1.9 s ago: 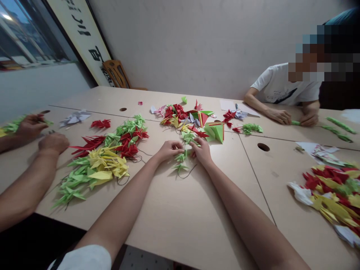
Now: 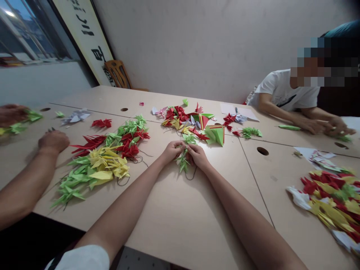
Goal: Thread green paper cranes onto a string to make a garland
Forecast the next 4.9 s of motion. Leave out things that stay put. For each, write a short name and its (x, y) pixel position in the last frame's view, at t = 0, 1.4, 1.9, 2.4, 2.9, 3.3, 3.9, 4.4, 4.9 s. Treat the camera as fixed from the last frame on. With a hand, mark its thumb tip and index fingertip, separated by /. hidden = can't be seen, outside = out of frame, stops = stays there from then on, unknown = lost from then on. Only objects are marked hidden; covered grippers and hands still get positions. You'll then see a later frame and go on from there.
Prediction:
left hand: (188, 146)/(184, 151) (186, 147)/(182, 149) (185, 153)/(181, 154) (187, 144)/(183, 148) (187, 143)/(183, 148) (186, 147)/(181, 150) (185, 144)/(182, 147) (187, 150)/(183, 152) (186, 145)/(183, 147)
right hand: (185, 146)/(186, 153) (185, 147)/(188, 155) (185, 153)/(189, 157) (188, 143)/(189, 150) (187, 144)/(190, 151) (186, 147)/(189, 154) (187, 145)/(190, 151) (188, 150)/(192, 155) (188, 145)/(190, 151)

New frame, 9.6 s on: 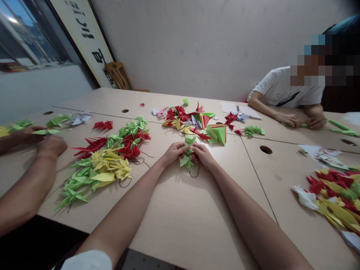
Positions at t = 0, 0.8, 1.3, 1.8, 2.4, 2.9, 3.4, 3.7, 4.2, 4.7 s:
string of green paper cranes: (188, 153) (189, 153) (188, 153) (188, 151) (189, 148) (187, 145) stops
left hand: (191, 147)/(186, 153) (190, 148)/(185, 152) (189, 146)/(185, 151) (181, 149)/(183, 149) (186, 157)/(186, 150) (186, 147)/(184, 146) (189, 145)/(184, 147) (190, 145)/(186, 152) (190, 142)/(186, 150) (190, 141)/(186, 149)
right hand: (189, 147)/(191, 152) (189, 147)/(191, 153) (189, 146)/(192, 152) (191, 144)/(193, 148) (194, 142)/(195, 144) (193, 144)/(195, 148) (187, 148)/(190, 154) (189, 146)/(189, 152) (190, 143)/(190, 150) (190, 142)/(190, 148)

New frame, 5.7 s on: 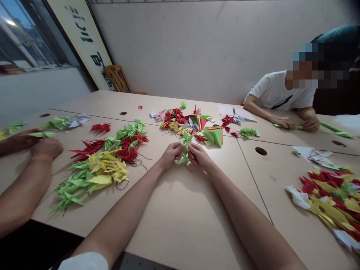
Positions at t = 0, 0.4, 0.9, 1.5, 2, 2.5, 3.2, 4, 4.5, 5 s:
right hand: (188, 145)/(190, 151) (188, 143)/(188, 150) (187, 145)/(190, 152) (187, 145)/(189, 151) (187, 145)/(187, 149) (189, 147)/(190, 152) (186, 147)/(186, 153) (187, 145)/(187, 148) (184, 160)/(184, 160) (187, 152)/(189, 155)

